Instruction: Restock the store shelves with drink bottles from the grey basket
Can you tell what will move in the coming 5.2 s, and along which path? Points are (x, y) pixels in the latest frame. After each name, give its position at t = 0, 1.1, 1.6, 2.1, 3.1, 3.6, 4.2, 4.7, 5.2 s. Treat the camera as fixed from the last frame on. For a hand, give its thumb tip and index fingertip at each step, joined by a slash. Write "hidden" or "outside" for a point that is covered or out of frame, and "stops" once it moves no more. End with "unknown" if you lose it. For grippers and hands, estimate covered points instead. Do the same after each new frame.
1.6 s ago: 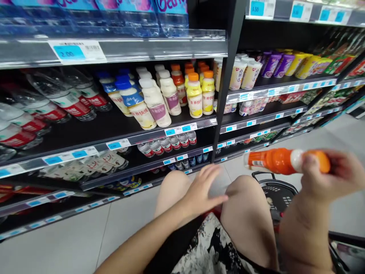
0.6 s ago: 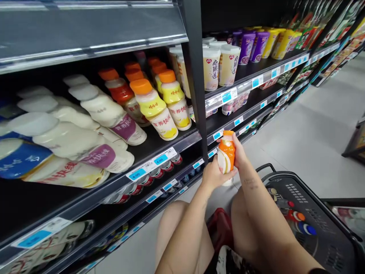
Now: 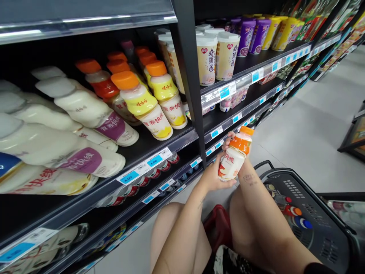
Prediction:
orange-capped orange and white drink bottle: (236, 155) (236, 156) (134, 146) (131, 130) (130, 122) (126, 117) (125, 113) stops
left hand: (236, 183)/(228, 153) (230, 177)/(220, 155) (167, 149)/(137, 148) (151, 143)/(123, 146) (145, 143)/(129, 142) (147, 142)/(150, 135) (150, 143)/(145, 130) (159, 140)/(147, 136) (157, 142)/(154, 142)
right hand: (247, 131)/(230, 137) (231, 129)/(214, 137) (233, 131)/(216, 137) (227, 133)/(212, 140) (221, 137)/(208, 144) (215, 139)/(204, 146) (216, 139)/(204, 146) (204, 172)/(208, 171) (202, 172)/(205, 170)

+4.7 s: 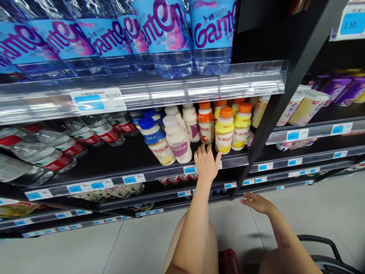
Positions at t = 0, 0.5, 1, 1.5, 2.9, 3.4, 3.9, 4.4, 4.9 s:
orange-capped orange and white drink bottle: outside outside outside outside hidden outside outside (275, 208) (215, 146)
left hand: (219, 152)/(211, 145) (217, 152)/(214, 151) (216, 153)/(214, 154) (305, 271)/(306, 248) outside outside outside/(318, 260) (236, 213)/(255, 200) (216, 167)/(194, 161)
right hand: (240, 198)/(243, 199) (238, 197)/(240, 197) (240, 184)/(242, 190) outside unknown

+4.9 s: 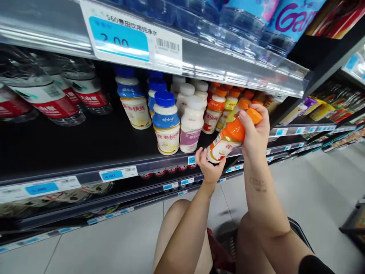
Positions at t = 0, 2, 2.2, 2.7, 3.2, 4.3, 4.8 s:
orange-capped orange and white drink bottle: (231, 135) (222, 121) stops
red-capped clear water bottle: (284, 253) (284, 253) (284, 253) (284, 253) (284, 253) hidden outside
left hand: (225, 156)/(206, 149) (218, 155)/(210, 146) (227, 157)/(218, 148) outside outside (281, 255)/(291, 252) outside/(315, 272)
right hand: (241, 115)/(249, 106) (264, 258)/(268, 236) (265, 261)/(269, 238) unknown

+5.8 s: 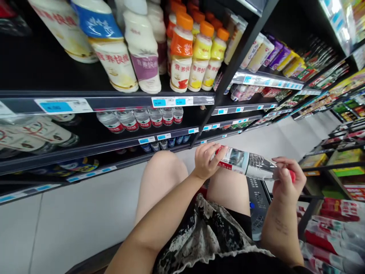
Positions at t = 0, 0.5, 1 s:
red-capped clear water bottle: (252, 164) (230, 142) (224, 147)
left hand: (224, 156)/(228, 149) (232, 170)/(233, 159) (214, 156)/(226, 168)
right hand: (281, 167)/(275, 162) (233, 171)/(243, 151) (238, 163)/(234, 146)

